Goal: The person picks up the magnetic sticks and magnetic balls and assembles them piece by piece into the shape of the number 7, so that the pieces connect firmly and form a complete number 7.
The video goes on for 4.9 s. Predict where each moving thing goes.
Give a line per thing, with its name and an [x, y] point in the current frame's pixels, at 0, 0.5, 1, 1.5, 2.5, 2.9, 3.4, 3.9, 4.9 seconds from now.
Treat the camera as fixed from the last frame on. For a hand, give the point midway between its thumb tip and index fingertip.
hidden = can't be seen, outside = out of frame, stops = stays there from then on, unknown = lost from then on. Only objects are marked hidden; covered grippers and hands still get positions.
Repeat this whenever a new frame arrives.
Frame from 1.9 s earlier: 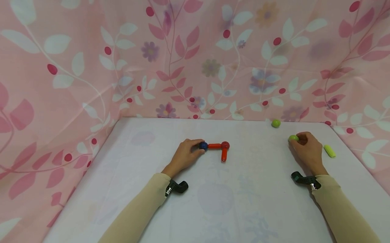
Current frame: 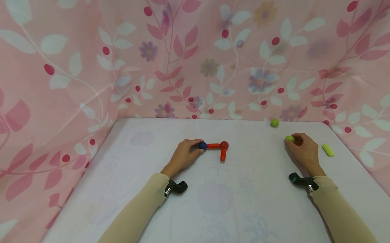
green magnetic ball: [289, 140] [288, 139] [285, 140] [284, 141] [274, 140] [269, 141] [264, 143] [261, 145] [253, 148]
right hand: [290, 139] [288, 138] [285, 139] [284, 140] [274, 140] [269, 142] [263, 144] [260, 146] [253, 149]

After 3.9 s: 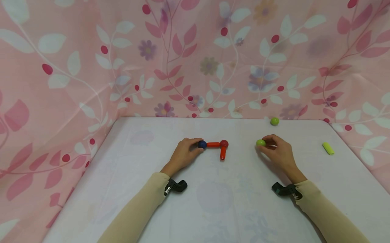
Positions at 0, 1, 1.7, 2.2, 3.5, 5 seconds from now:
green magnetic ball: [261, 144] [253, 146] [250, 148] [248, 148] [236, 156] [226, 163]
right hand: [260, 144] [253, 148] [250, 149] [248, 150] [235, 158] [225, 165]

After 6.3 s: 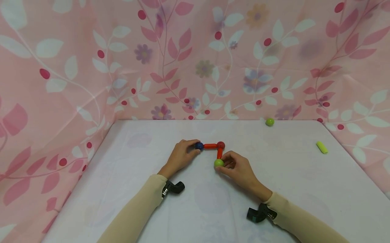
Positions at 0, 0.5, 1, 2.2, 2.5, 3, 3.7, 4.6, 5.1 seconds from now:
right hand: [218, 166] [218, 166] [218, 166] [219, 166] [219, 165] [219, 164] [224, 160] [244, 149] [254, 143]

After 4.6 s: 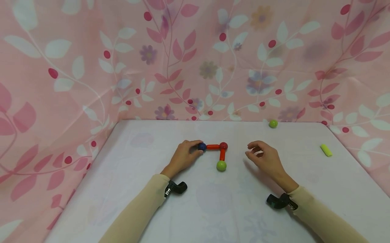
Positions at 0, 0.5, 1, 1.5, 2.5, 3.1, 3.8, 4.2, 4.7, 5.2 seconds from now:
right hand: [247, 150] [257, 144] [269, 142] [283, 140] [310, 139] [319, 142] [326, 151] stops

